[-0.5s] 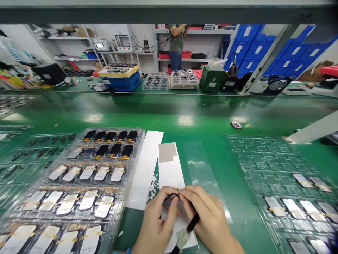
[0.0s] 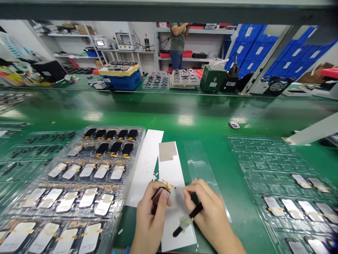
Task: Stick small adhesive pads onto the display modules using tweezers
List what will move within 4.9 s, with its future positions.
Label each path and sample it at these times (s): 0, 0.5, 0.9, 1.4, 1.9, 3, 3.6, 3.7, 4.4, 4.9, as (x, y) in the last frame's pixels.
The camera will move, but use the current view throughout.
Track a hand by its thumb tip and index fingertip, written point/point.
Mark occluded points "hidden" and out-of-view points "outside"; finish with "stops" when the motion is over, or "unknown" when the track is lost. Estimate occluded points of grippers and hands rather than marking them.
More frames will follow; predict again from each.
black tweezers with taped handle: (194, 212) (206, 202) (209, 203) (203, 204) (200, 203) (186, 145) (201, 155) (219, 176) (214, 195) (213, 195)
display module with orange flex cable: (161, 195) (172, 211) (172, 209) (173, 205) (173, 204) (175, 200) (171, 202) (170, 201) (174, 199) (174, 199)
small gray adhesive pad: hidden hidden hidden hidden (175, 158) (173, 158) (168, 162) (174, 185) (176, 201) (177, 202)
left hand: (166, 189)/(168, 192) (178, 205)/(176, 207) (179, 204)/(176, 205) (177, 203)/(175, 203) (176, 196)/(176, 200) (178, 198)/(178, 201) (178, 193)/(171, 196) (175, 193)/(171, 195) (171, 193)/(171, 192) (171, 190)/(170, 194)
right hand: (187, 192)/(185, 196) (183, 195)/(185, 203) (182, 201)/(182, 210) (181, 199)/(180, 206) (180, 196)/(182, 206) (174, 147)/(176, 149) (184, 155)/(190, 157) (194, 172)/(199, 175) (199, 189)/(204, 192) (196, 190)/(202, 193)

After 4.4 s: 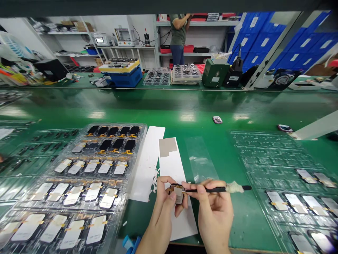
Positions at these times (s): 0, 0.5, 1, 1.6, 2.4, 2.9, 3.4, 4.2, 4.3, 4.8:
black tweezers with taped handle: (217, 190) (215, 189) (215, 189) (216, 192) (241, 192) (236, 195) (232, 198) (199, 233) (195, 222) (189, 215)
display module with orange flex cable: (176, 193) (176, 194) (177, 194) (174, 194) (105, 198) (88, 144) stops
display module with orange flex cable: (106, 145) (106, 145) (106, 145) (106, 145) (106, 145) (106, 145) (105, 144) (166, 204) (166, 197) (167, 195)
left hand: (173, 188)/(173, 186) (173, 185)/(172, 188) (173, 185)/(173, 189) (175, 185)/(170, 189) (118, 190)/(121, 192) (91, 137)/(88, 139) (110, 140)/(107, 134) (176, 198)/(178, 200) (176, 193)/(179, 196) (176, 190)/(179, 195)
right hand: (201, 184)/(206, 186) (198, 185)/(204, 187) (198, 186)/(205, 188) (198, 187)/(203, 188) (219, 183)/(234, 189) unknown

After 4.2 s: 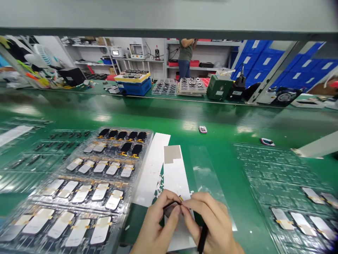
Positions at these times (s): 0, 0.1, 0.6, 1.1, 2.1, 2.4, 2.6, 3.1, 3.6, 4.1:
black tweezers with taped handle: (203, 238) (199, 228) (192, 222) (197, 199) (207, 199) (207, 199) (207, 198) (205, 197) (212, 170) (187, 150)
display module with orange flex cable: (172, 207) (172, 201) (172, 200) (170, 198) (178, 203) (178, 203) (178, 203) (178, 201) (176, 200) (172, 201)
left hand: (181, 202)/(182, 206) (180, 198)/(183, 202) (180, 196)/(183, 201) (173, 191)/(173, 198) (183, 200)/(180, 201) (181, 195)/(181, 202) (181, 195)/(180, 201) (183, 195)/(182, 200) (180, 194)/(177, 193) (178, 197)/(173, 194)
right hand: (189, 205)/(183, 206) (189, 201)/(183, 201) (187, 197)/(180, 195) (193, 188)/(185, 187) (184, 197)/(185, 205) (185, 197)/(185, 205) (185, 196)/(185, 204) (184, 195)/(186, 203) (200, 166)/(191, 178) (174, 154)/(181, 152)

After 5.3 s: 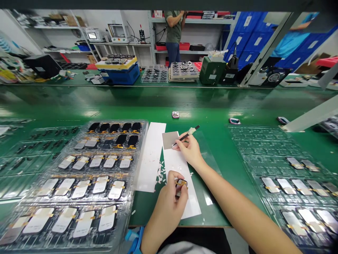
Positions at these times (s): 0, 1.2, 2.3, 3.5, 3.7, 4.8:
black tweezers with taped handle: (185, 137) (214, 176) (215, 178) (219, 178) (222, 176) (224, 181)
display module with orange flex cable: (180, 186) (177, 182) (178, 182) (170, 185) (158, 215) (107, 143)
small gray adhesive pad: (170, 146) (179, 179) (181, 184) (171, 182) hidden hidden
left hand: (183, 185)/(183, 182) (180, 177)/(176, 177) (174, 173)/(174, 177) (179, 177)/(170, 182) (156, 208)/(156, 208) (104, 145)/(113, 139)
right hand: (174, 138)/(176, 137) (201, 174)/(206, 174) (200, 176)/(205, 177) (203, 175)/(207, 176) (207, 173)/(213, 176) (208, 176)/(216, 181)

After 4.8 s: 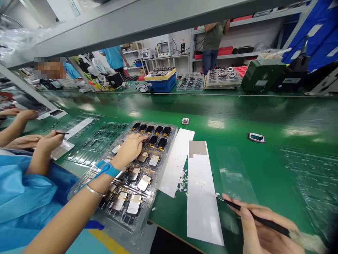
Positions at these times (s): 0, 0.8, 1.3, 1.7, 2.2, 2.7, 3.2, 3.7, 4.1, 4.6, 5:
black tweezers with taped handle: (264, 222) (270, 224) (243, 225) (226, 232) (219, 225) (224, 215) (235, 214) (229, 218) (226, 211) (245, 211) (221, 212)
display module with orange flex cable: (153, 140) (154, 140) (173, 198) (197, 198) (195, 196) (185, 187) (194, 197) (186, 192) (187, 193) (194, 202) (181, 191)
left hand: (140, 142)/(147, 138) (153, 140)/(155, 132) (178, 197)/(181, 197) (200, 197)/(202, 203) (202, 197)/(207, 201) (188, 185)/(187, 185) (197, 193)/(193, 195) (189, 185)/(182, 185) (189, 186)/(184, 187) (193, 196)/(190, 198) (181, 185)/(176, 186)
right hand: (238, 206)/(251, 216) (240, 205)/(251, 214) (226, 209)/(218, 202) (215, 202)/(207, 197) (216, 200)/(204, 191) (213, 194)/(208, 194) (214, 193)/(209, 191) (213, 199)/(208, 189) (219, 206)/(208, 179) (210, 202)/(210, 192) (215, 207)/(202, 185)

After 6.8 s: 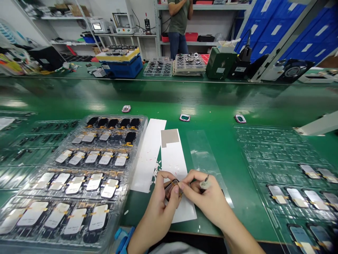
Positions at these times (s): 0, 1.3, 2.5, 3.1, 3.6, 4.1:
black tweezers with taped handle: (203, 185) (177, 135) (214, 184) (218, 184) (237, 188) (235, 195)
display module with orange flex cable: (173, 190) (177, 189) (174, 186) (172, 186) (137, 155) (116, 136)
small gray adhesive pad: (164, 145) (158, 150) (177, 188) (175, 186) hidden hidden
left hand: (176, 184)/(175, 186) (182, 188)/(180, 187) (171, 176)/(170, 180) (172, 176)/(169, 181) unknown
right hand: (179, 182)/(183, 190) (166, 137)/(174, 136) (199, 180)/(204, 182) (203, 179)/(207, 181) (213, 180)/(231, 185) (210, 182)/(224, 190)

